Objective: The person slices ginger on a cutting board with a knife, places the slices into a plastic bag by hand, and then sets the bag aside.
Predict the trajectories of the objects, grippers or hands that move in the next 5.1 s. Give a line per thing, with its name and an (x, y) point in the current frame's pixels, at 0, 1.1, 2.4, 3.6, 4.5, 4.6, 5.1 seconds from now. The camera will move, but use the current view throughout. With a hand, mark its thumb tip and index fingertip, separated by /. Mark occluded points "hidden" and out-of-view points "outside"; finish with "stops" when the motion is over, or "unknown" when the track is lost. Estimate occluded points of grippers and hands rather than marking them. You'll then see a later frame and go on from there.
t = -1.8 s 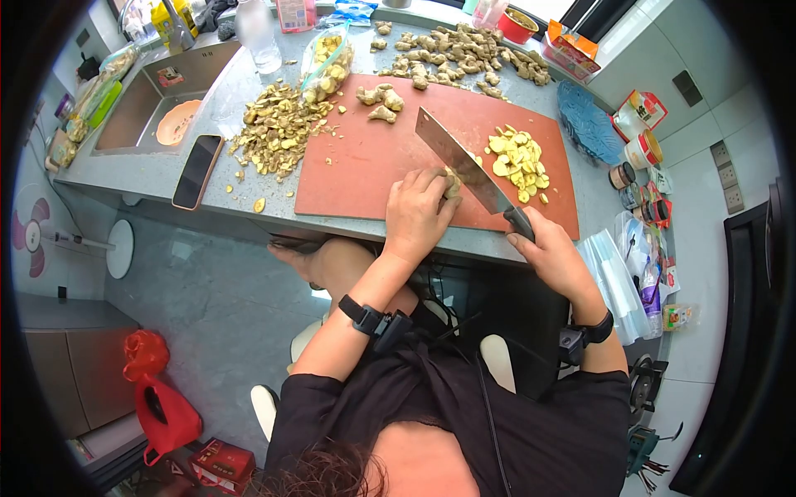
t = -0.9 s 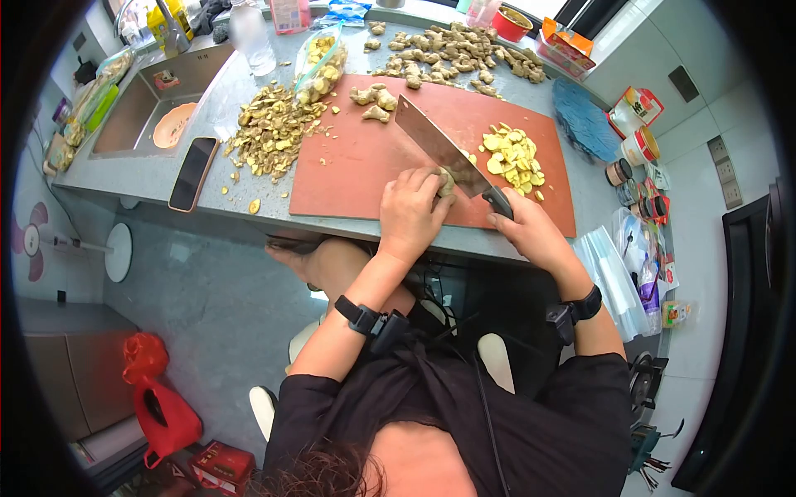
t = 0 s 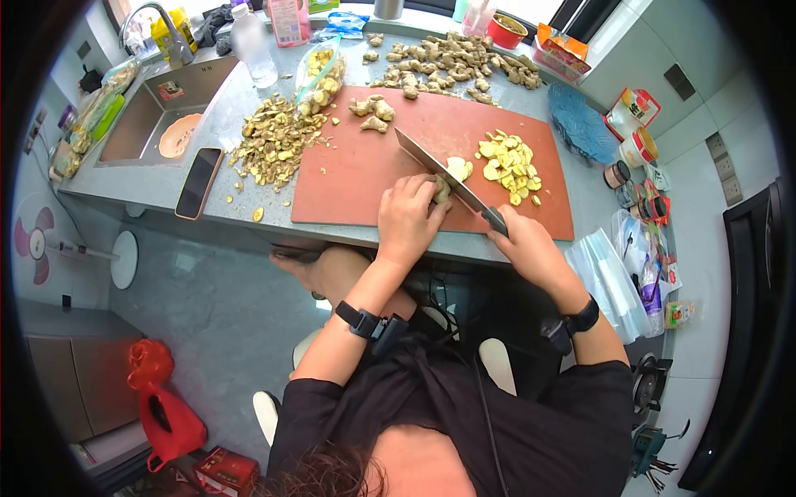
cleaver with black handle: (450, 178) (456, 173) (446, 166) (447, 172) (450, 159) (458, 158) (459, 165)
left hand: (446, 205)/(438, 189) (444, 205)/(436, 190) (445, 204)/(436, 191) (446, 202)/(435, 194) (425, 203)/(427, 183) (427, 204)/(427, 182) (437, 200)/(430, 184)

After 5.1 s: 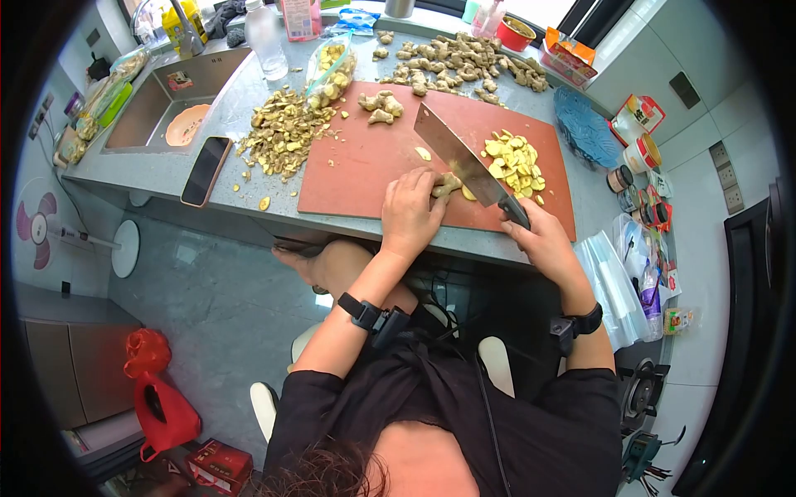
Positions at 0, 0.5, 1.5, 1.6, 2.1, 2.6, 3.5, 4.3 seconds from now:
cleaver with black handle: (465, 162) (458, 162) (440, 146) (444, 145) (453, 153) (448, 150) (463, 130) (475, 150)
knob of ginger root: (445, 186) (445, 185) (446, 185) (446, 184) (447, 185) (447, 183) (439, 184) (417, 182)
left hand: (443, 195)/(437, 179) (439, 197)/(438, 179) (438, 195)/(438, 178) (439, 195)/(438, 178) (439, 195)/(438, 180) (440, 196)/(439, 180) (434, 195)/(433, 178) (418, 195)/(414, 175)
right hand: (505, 225)/(508, 220) (499, 226)/(507, 222) (476, 204)/(481, 200) (481, 203)/(486, 198) (494, 219)/(501, 218) (485, 213)/(493, 213) (486, 192)/(489, 190) (495, 198)/(493, 196)

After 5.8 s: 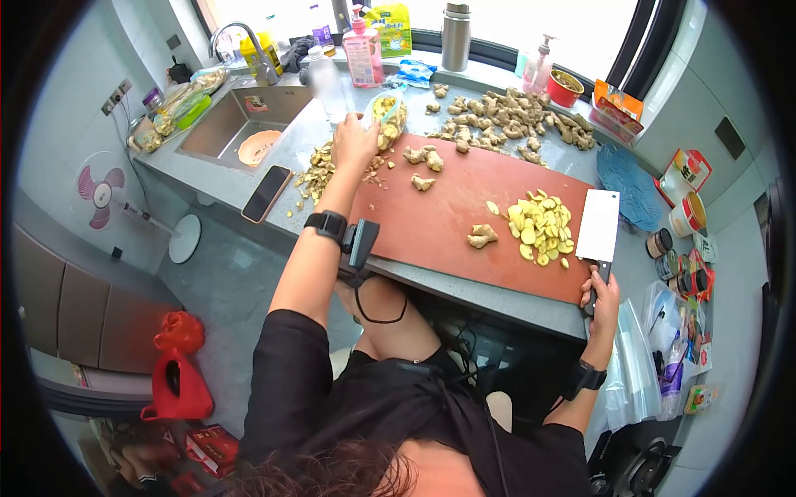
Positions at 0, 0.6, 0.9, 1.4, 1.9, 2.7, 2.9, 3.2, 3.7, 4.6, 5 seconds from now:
cleaver with black handle: (598, 239) (591, 234) (591, 235) (571, 232) stops
clear zip bag of ginger slices: (387, 122) (380, 121) (379, 136) (395, 189) (394, 185) (393, 181) (389, 179) (386, 180) (374, 189) (379, 186) (387, 183)
handful of ginger slices: (541, 225) (541, 225) (541, 225) (541, 225) (526, 214) (538, 183) (510, 167) (432, 165) (388, 163) hidden hidden
left hand: (378, 122)/(358, 113) (359, 96)/(356, 101) (358, 92)/(365, 96) (380, 191)/(384, 192) (383, 202)/(381, 204) (387, 197)/(381, 199) (395, 195)/(384, 197) (395, 192)/(384, 195) (397, 202)/(381, 201) (390, 207)/(376, 204) (389, 208)/(381, 207)
right hand: (595, 271)/(591, 267) (589, 275)/(600, 267) (591, 277)/(606, 267) (548, 241)/(572, 211) (511, 226)/(527, 199) (536, 188)/(540, 174) (504, 175)/(509, 157) (435, 178)/(433, 161) (386, 179)/(387, 168) (395, 180)/(394, 179) (545, 226)/(561, 198)

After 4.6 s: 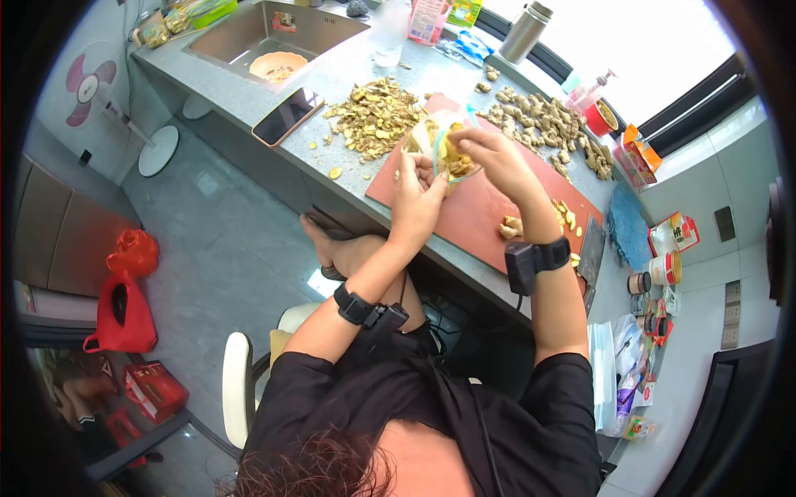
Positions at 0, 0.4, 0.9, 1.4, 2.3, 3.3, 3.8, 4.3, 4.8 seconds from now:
small handful of ginger slices: (565, 217) (565, 217) (583, 225) (568, 227) (566, 228) (467, 115) (444, 139) hidden hidden
right hand: (460, 149)/(453, 146) (572, 239)/(590, 219) (540, 231)/(563, 210) (541, 210)/(545, 189) (535, 241)/(548, 217) (457, 104)/(459, 104) (462, 133)/(455, 130) (455, 154)/(447, 142) (450, 209)/(463, 192)

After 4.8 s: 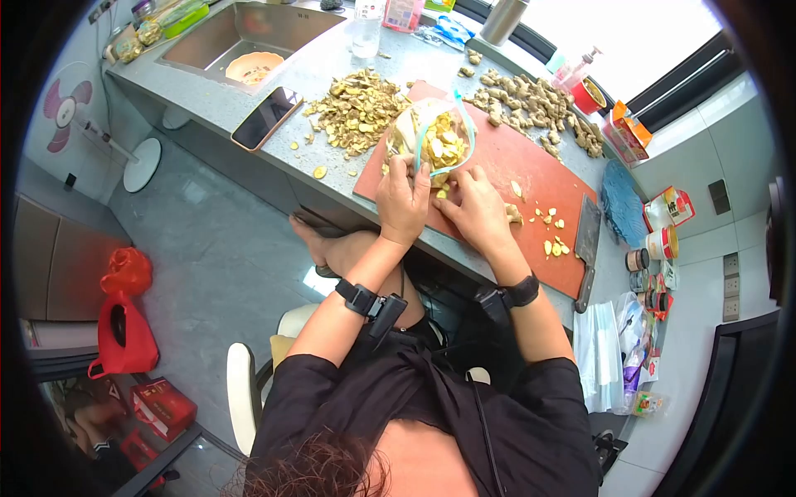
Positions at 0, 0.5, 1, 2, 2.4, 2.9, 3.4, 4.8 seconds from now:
few small ginger slices: (555, 241) (555, 241) (555, 241) (555, 241) (557, 231) (558, 229) (560, 225) (567, 219)
right hand: (442, 200)/(454, 181) (449, 202)/(458, 194) (503, 155)/(505, 136) (560, 230)/(565, 213) (543, 241)/(549, 219) (555, 236)/(555, 226) (557, 229)/(558, 222) (565, 220)/(568, 213)

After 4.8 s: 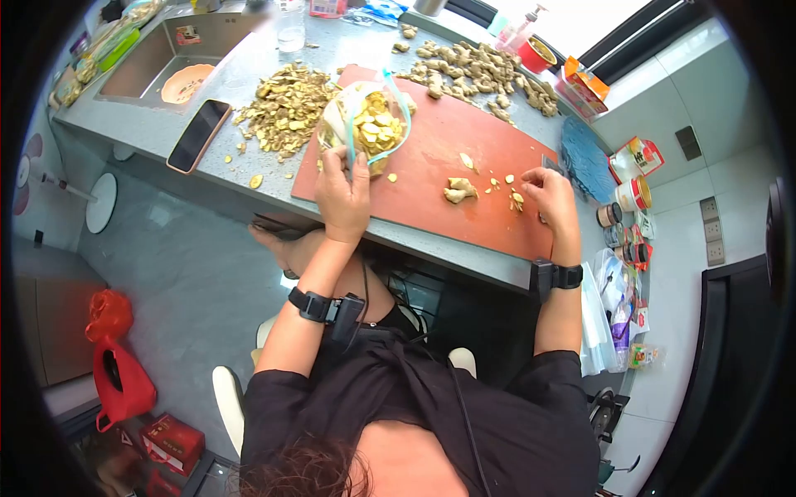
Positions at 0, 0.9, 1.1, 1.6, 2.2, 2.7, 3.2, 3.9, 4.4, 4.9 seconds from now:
few small ginger slices: (524, 186) (496, 167) (471, 160) (465, 160) hidden hidden hidden hidden hidden hidden
right hand: (524, 185)/(527, 178) (497, 167)/(499, 164) (472, 165)/(475, 160) (468, 163)/(472, 160) (420, 102)/(418, 94) (524, 208)/(527, 203) (516, 197)/(514, 192) (474, 170)/(473, 160) (507, 180)/(502, 170) (504, 189)/(496, 173)

